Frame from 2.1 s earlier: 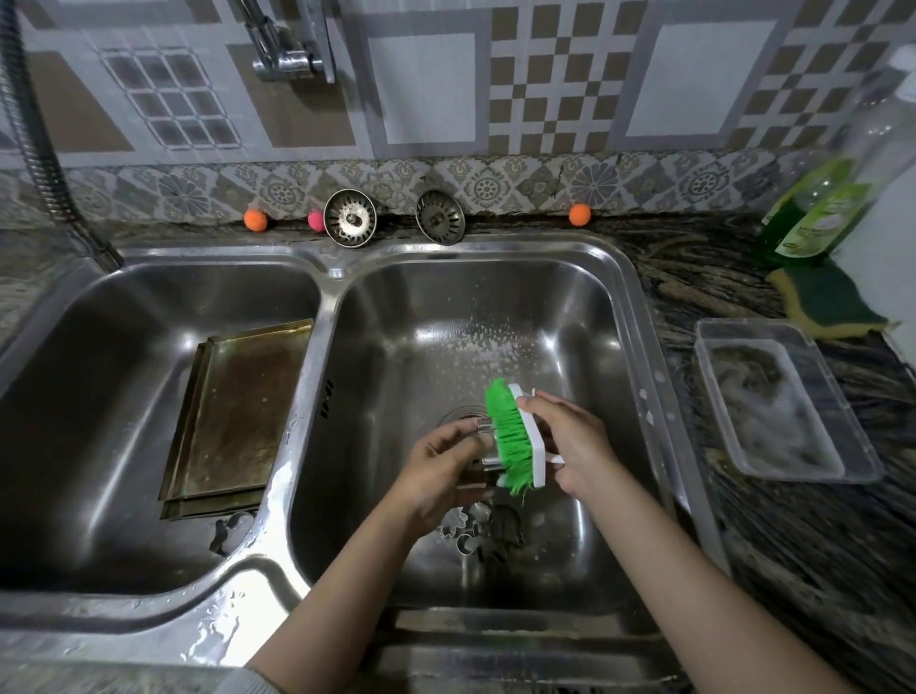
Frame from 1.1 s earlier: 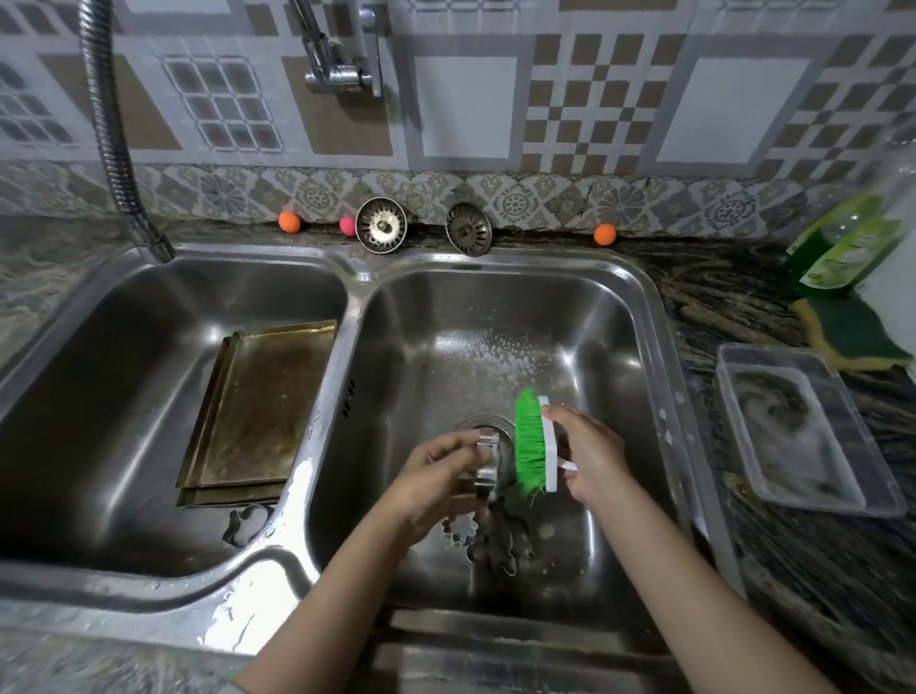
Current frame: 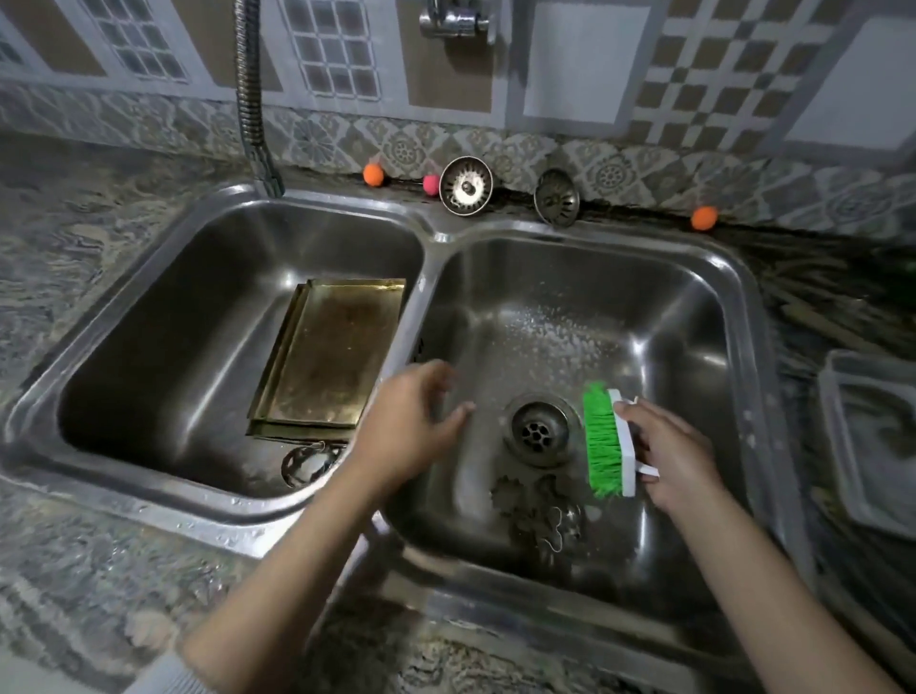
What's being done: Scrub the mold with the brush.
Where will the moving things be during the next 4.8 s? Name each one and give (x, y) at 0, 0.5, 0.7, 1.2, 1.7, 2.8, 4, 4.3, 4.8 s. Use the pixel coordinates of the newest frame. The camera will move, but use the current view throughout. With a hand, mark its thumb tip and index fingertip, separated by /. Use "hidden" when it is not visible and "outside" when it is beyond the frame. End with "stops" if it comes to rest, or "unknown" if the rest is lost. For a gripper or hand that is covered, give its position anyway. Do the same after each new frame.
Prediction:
green and white scrub brush: (611, 441) (643, 453) (653, 453) outside outside (628, 448) (610, 452) (600, 449) (618, 450)
gingerbread-man metal cookie mold: (561, 527) (557, 521) (559, 523) (616, 447) (609, 439) (580, 448) (567, 424) (571, 417) (583, 472)
left hand: (475, 406)/(464, 381) (552, 536)/(570, 518) (562, 531)/(566, 507) (610, 430)/(608, 420) (612, 428)/(610, 405) (588, 435)/(597, 435) (585, 432)/(554, 389) (574, 414)/(567, 384) (587, 454)/(585, 438)
right hand: (610, 407)/(621, 397) (647, 419)/(662, 408) (658, 416)/(672, 403) (912, 393)/outside (906, 383)/outside (630, 417)/(655, 399) (612, 422)/(620, 391) (610, 418)/(627, 399) (625, 418)/(642, 405)

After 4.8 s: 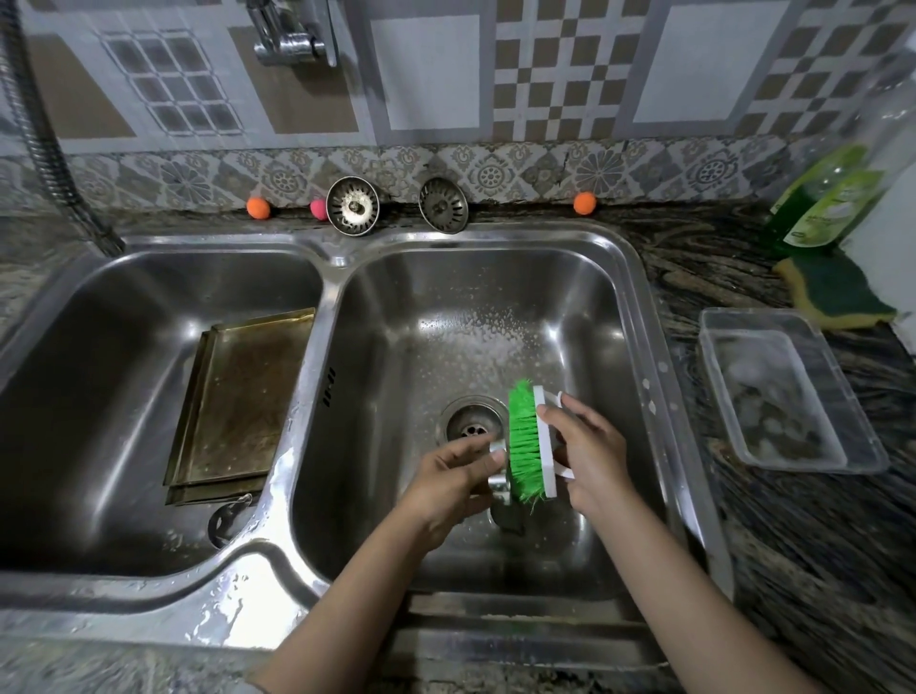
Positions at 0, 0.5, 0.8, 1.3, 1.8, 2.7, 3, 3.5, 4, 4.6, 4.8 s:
green and white scrub brush: (534, 441) (514, 456) (534, 437) (511, 464) (513, 469) (615, 404) (813, 349) (766, 384) (612, 415) (540, 443) (549, 451)
gingerbread-man metal cookie mold: (498, 472) (475, 454) (493, 478) (201, 453) (221, 489) (232, 520) stops
large lobed metal cookie mold: (507, 515) (507, 515) (507, 515) (507, 515) (507, 515) (499, 505) (526, 453) (531, 441) (532, 418) (498, 455) (510, 450)
left hand: (503, 452)/(503, 436) (482, 427)/(485, 421) (500, 446)/(510, 432) (234, 462)/(226, 416) (241, 480)/(234, 469) (514, 510)/(507, 480) (547, 459)/(537, 437) (528, 413)/(530, 406) (532, 417)/(532, 385) (502, 449)/(505, 422) (521, 441)/(526, 413)
right hand: (533, 409)/(550, 392) (511, 420)/(528, 397) (533, 404)/(552, 388) (502, 433)/(519, 408) (499, 439)/(517, 410) (612, 372)/(642, 336) (798, 316)/(849, 261) (740, 373)/(769, 325) (597, 397)/(624, 340) (533, 412)/(552, 391) (543, 417)/(565, 395)

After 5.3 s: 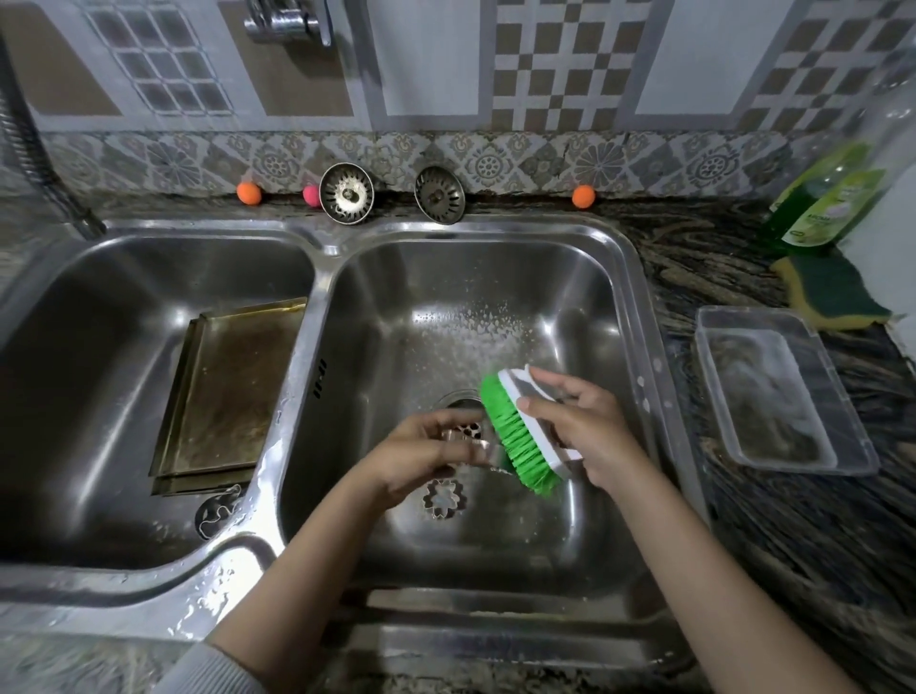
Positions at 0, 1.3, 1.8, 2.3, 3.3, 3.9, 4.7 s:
green and white scrub brush: (525, 429) (528, 424) (494, 446) (511, 452) (789, 361) (718, 358) (516, 433)
large lobed metal cookie mold: (479, 446) (469, 473) (199, 473) (204, 485) (213, 507) stops
flower-shaped metal cookie mold: (444, 498) (444, 498) (444, 498) (444, 498) (484, 443) (505, 416) (478, 431)
left hand: (488, 461)/(493, 421) (468, 456)/(478, 443) (221, 470)/(211, 442) (252, 416)/(226, 411) (500, 443)/(494, 437) (508, 401)/(512, 394) (489, 420)/(499, 410)
right hand: (513, 404)/(524, 369) (527, 391)/(551, 377) (485, 417)/(505, 394) (502, 422)/(522, 396) (757, 336)/(796, 287) (708, 337)/(752, 280) (510, 395)/(532, 378)

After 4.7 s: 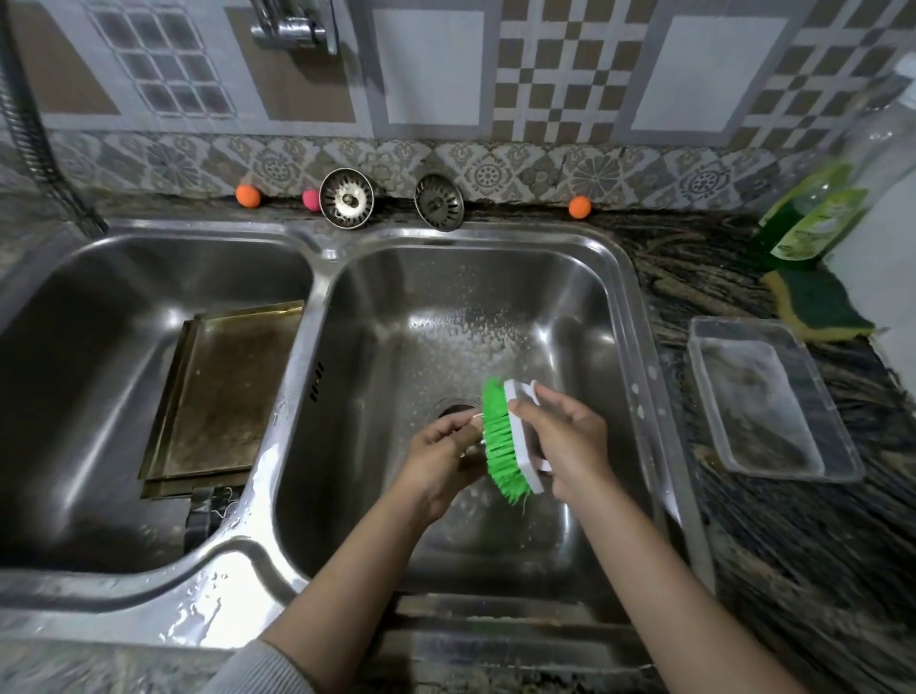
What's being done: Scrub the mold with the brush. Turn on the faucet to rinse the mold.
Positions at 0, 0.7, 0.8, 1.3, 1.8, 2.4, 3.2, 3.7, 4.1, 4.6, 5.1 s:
green and white scrub brush: (512, 439) (508, 440) (495, 464) (499, 456) (501, 453) (603, 378) (804, 606) (568, 649) (280, 578) (284, 575) (636, 623)
flower-shaped metal cookie mold: (475, 436) (450, 421) (443, 429) (453, 426) (463, 430) (451, 419) (471, 457) (392, 468) (177, 466) hidden hidden
left hand: (487, 426)/(496, 416) (448, 395)/(439, 408) (447, 388)/(448, 413) (462, 421)/(469, 408) (473, 423)/(483, 407) (460, 421)/(461, 400) (476, 464)/(480, 441) (401, 466)/(405, 435) (192, 468)/(191, 440) (247, 439)/(233, 395) (335, 445)/(298, 378)
right hand: (507, 401)/(528, 384) (503, 417)/(505, 383) (489, 436)/(490, 399) (495, 422)/(509, 393) (497, 420)/(513, 394) (585, 346)/(620, 301) (749, 537)/(785, 471) (569, 554)/(610, 482) (346, 507)/(377, 440) (347, 512)/(379, 451) (642, 557)/(698, 503)

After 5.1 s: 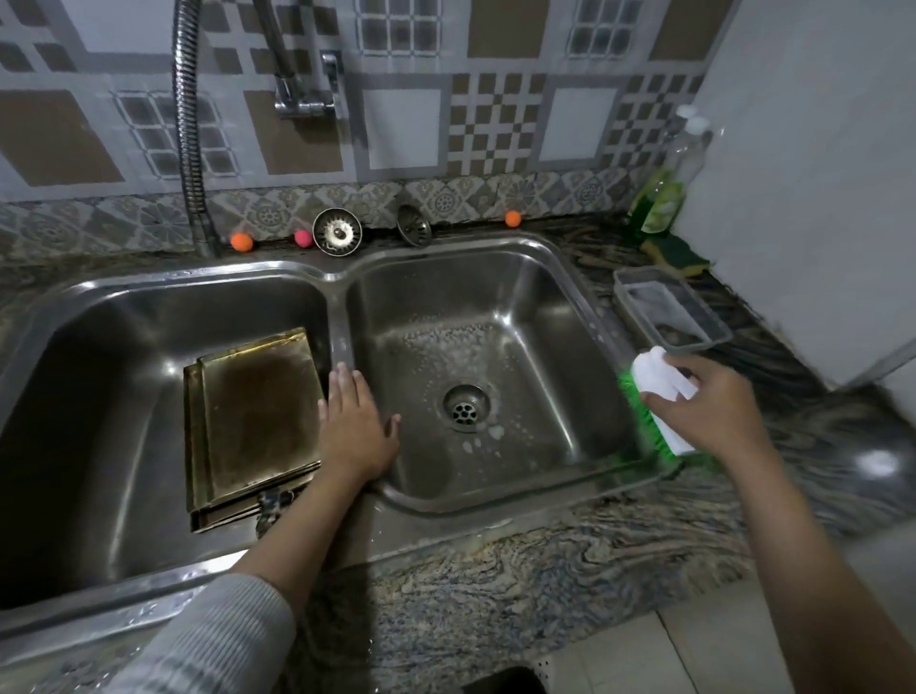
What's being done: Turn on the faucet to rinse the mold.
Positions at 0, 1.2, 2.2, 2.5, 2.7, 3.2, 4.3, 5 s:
green and white scrub brush: (658, 405) (699, 372) hidden hidden hidden hidden hidden hidden
flower-shaped metal cookie mold: hidden hidden hidden hidden hidden (248, 432) (253, 339) (269, 306)
flexible metal faucet hose: (188, 122) outside (157, 17) (155, 29) (152, 31) (147, 80) stops
chrome faucet lever handle: (335, 86) (335, 86) (340, 82) (337, 109) stops
left hand: (398, 410)/(352, 366) (222, 168)/(195, 64) (163, 167)/(164, 95) (166, 170)/(167, 102) (171, 174)/(166, 97) (243, 443)/(247, 432) (228, 347)/(232, 329) (249, 311)/(249, 291)
right hand: (643, 396)/(661, 358) (376, 180)/(384, 152) (323, 87)/(324, 67) (322, 158)/(327, 106) (318, 192)/(325, 128) (281, 485)/(287, 474) (259, 336)/(264, 330) (269, 315)/(277, 290)

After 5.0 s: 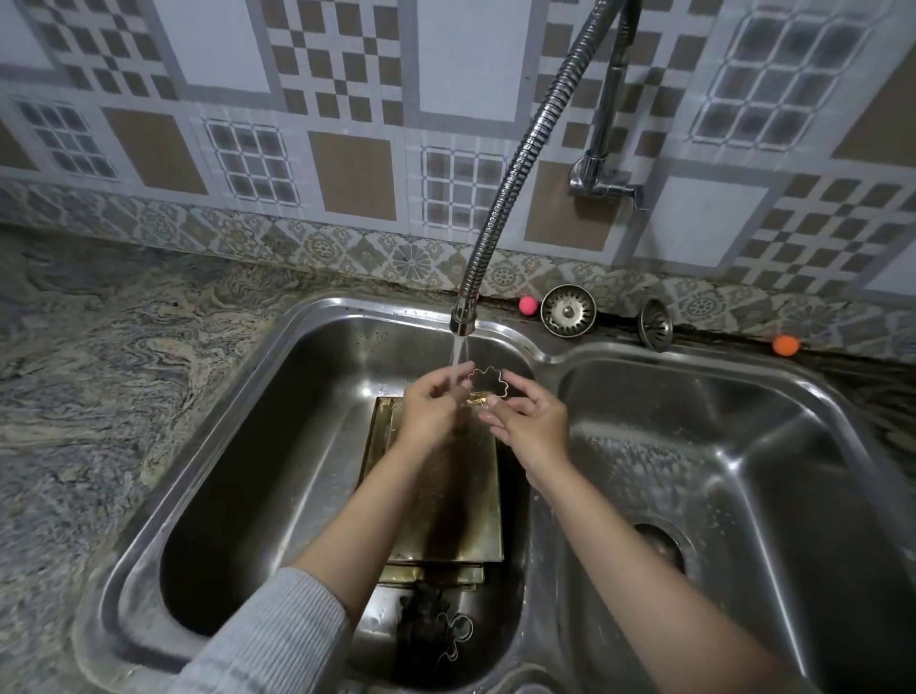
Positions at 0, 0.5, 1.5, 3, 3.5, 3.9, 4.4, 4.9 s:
large lobed metal cookie mold: hidden hidden hidden hidden hidden (427, 605) (455, 554) (475, 429)
flower-shaped metal cookie mold: (488, 386) (474, 385) (440, 397) (473, 381) (489, 410) (616, 639) (602, 656) (602, 656)
left hand: (468, 385)/(473, 363) (452, 397)/(469, 374) (433, 386)/(433, 372) (458, 366)/(462, 355) (431, 435)/(433, 425) (434, 623)/(458, 590) (447, 541)/(449, 527) (446, 413)/(447, 428)
right hand: (486, 398)/(500, 370) (477, 393)/(484, 377) (448, 399)/(449, 379) (483, 383)/(481, 357) (502, 407)/(500, 387) (618, 621)/(616, 615) (602, 546)/(592, 532) (490, 441)/(490, 408)

